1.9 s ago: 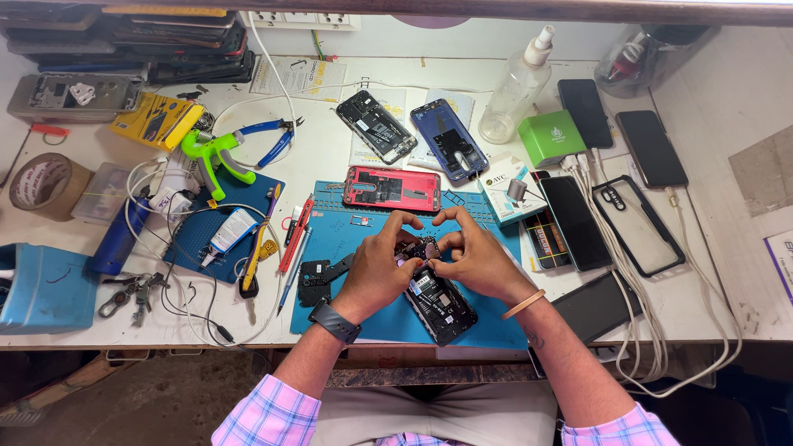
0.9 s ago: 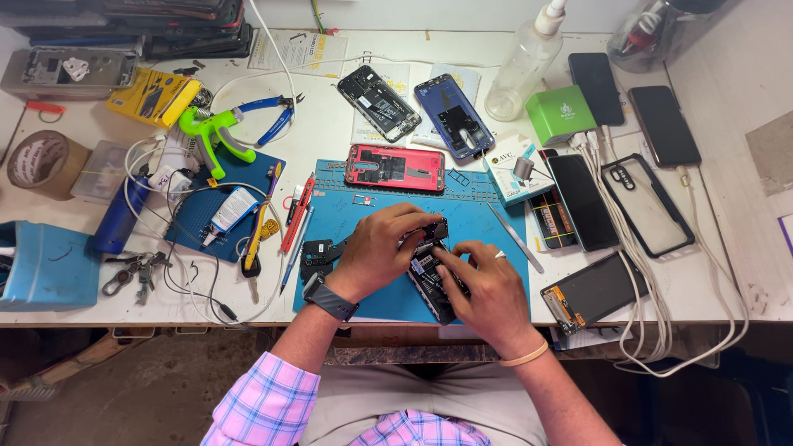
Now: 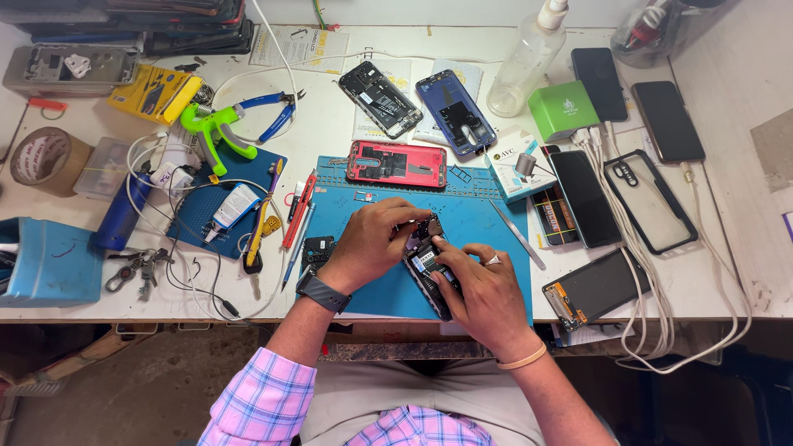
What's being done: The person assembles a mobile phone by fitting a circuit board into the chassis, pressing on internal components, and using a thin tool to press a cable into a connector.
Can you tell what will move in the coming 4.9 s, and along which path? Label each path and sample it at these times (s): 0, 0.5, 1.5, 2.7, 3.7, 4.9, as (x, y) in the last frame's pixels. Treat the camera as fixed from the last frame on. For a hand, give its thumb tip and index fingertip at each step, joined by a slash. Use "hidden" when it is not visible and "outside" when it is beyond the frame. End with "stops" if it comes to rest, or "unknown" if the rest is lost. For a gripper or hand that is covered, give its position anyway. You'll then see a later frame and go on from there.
left hand: (415, 225)/(427, 215) (410, 227)/(421, 215) (398, 230)/(417, 215) (393, 258)/(405, 234) (374, 275)/(397, 251) (383, 271)/(402, 247)
right hand: (435, 276)/(439, 258) (434, 272)/(435, 254) (440, 274)/(432, 255) (441, 267)/(425, 245) (441, 273)/(419, 252) (445, 272)/(419, 250)

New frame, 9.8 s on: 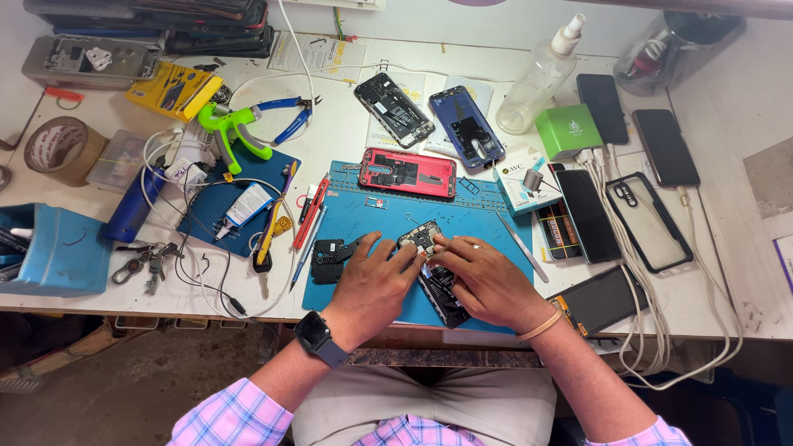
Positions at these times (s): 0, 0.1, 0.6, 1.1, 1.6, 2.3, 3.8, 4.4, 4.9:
left hand: (401, 275)/(420, 253) (407, 275)/(419, 253) (412, 281)/(421, 261) (366, 262)/(378, 242) (340, 271)/(342, 234) (405, 269)/(423, 250) (413, 265)/(433, 252) (415, 263)/(434, 251) (408, 265)/(434, 247)
right hand: (460, 283)/(434, 253) (462, 279)/(435, 243) (458, 273)/(437, 245) (449, 273)/(430, 251) (458, 263)/(442, 246) (465, 259)/(448, 242) (466, 261)/(454, 238) (476, 259)/(463, 241) (467, 279)/(447, 254)

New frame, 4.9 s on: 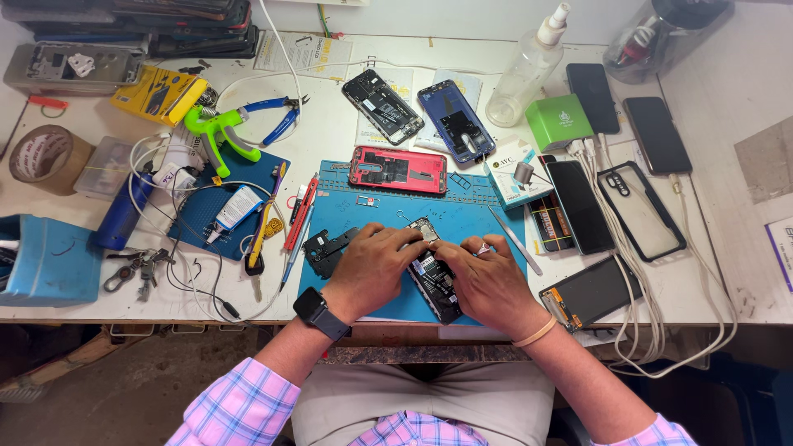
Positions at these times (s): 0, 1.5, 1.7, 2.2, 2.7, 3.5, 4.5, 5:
open black phone chassis with battery: (435, 271) (430, 271) (432, 273) (428, 272) (429, 274) (458, 271) (458, 271) (447, 269)
phone circuit board: (421, 232) (421, 232) (421, 232) (421, 232) (421, 232) (423, 267) (399, 253) (399, 253)
black plastic motherboard cover: (322, 254) (322, 254) (322, 254) (322, 254) (317, 264) (362, 282) stops
left hand: (400, 262)/(425, 243) (365, 251)/(389, 231) (312, 263)/(324, 249) (333, 277)/(310, 234) (321, 278)/(308, 225) (354, 278)/(366, 252) (436, 284)/(433, 277) (423, 277)/(422, 273)
right hand: (459, 274)/(437, 249) (442, 261)/(438, 253) (440, 257)/(436, 250) (441, 261)/(432, 253) (445, 263)/(432, 250) (460, 301)/(445, 261) (466, 273)/(465, 253) (445, 299)/(453, 244)

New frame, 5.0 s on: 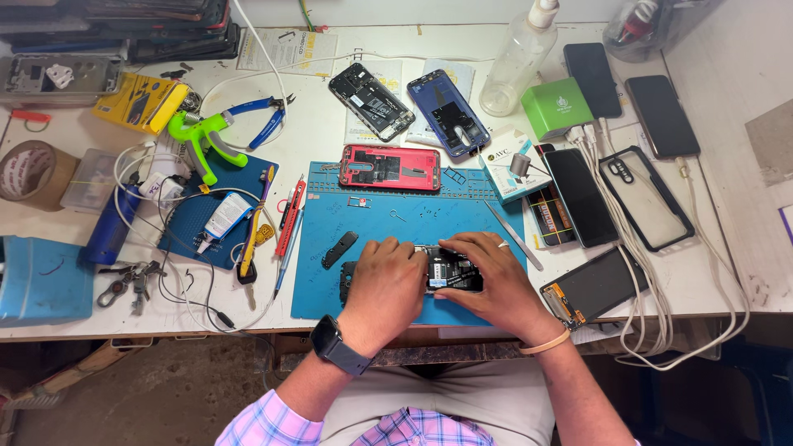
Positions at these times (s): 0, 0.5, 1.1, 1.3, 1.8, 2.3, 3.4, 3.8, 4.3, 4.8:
open black phone chassis with battery: (440, 269) (430, 265) (425, 261) (421, 261) (427, 264) (428, 265) (431, 267) (423, 265) (423, 264) (417, 262)
left hand: (415, 277)/(414, 274) (408, 276)/(404, 263) (396, 275)/(390, 271) (401, 278)/(397, 276) (394, 278)/(397, 269) (408, 271)/(403, 268) (406, 255)/(402, 249) (453, 263)/(455, 248) (299, 262)/(296, 253) (270, 232)/(264, 224)
right hand: (438, 299)/(445, 243) (422, 293)/(434, 242) (429, 281)/(429, 262) (428, 281)/(429, 264) (428, 285)/(429, 267) (424, 293)/(426, 267) (471, 261)/(466, 242) (451, 277)/(449, 248) (464, 290)/(479, 273) (453, 292)/(471, 273)

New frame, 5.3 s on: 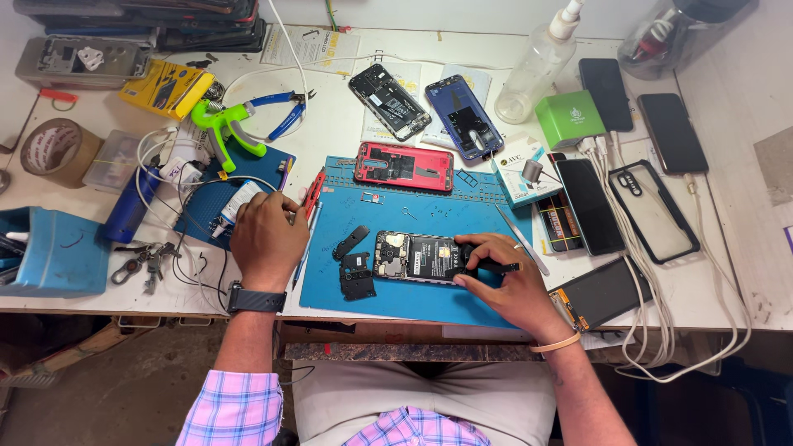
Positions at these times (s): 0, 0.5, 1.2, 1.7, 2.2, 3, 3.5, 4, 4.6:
open black phone chassis with battery: (426, 259) (430, 258) (433, 259) (431, 259) (431, 258) (431, 260) (430, 261) (431, 267) (453, 257)
phone circuit board: (392, 254) (396, 254) hidden hidden hidden (392, 256) (392, 256) (394, 268) (429, 291)
thin dark pry tool: (290, 216) (373, 229) (421, 227) (426, 232) (424, 222) (420, 209) (415, 212) (424, 222) (404, 231)
yellow toothbrush: (283, 186) (298, 215) stops
left hand: (298, 209)/(290, 211) (380, 230)/(381, 223) (416, 219)/(417, 214) (427, 228)/(427, 220) (425, 237)/(429, 228) (428, 206)/(430, 206) (424, 211)/(424, 211) (424, 236)/(421, 230) (419, 242)/(414, 244)
right hand: (455, 282)/(478, 270) (466, 273)/(480, 268) (466, 281)/(482, 271) (461, 286)/(481, 272) (461, 285)/(482, 272) (457, 288)/(480, 275) (455, 291)/(478, 276) (456, 298)/(476, 279) (473, 275)/(479, 203)

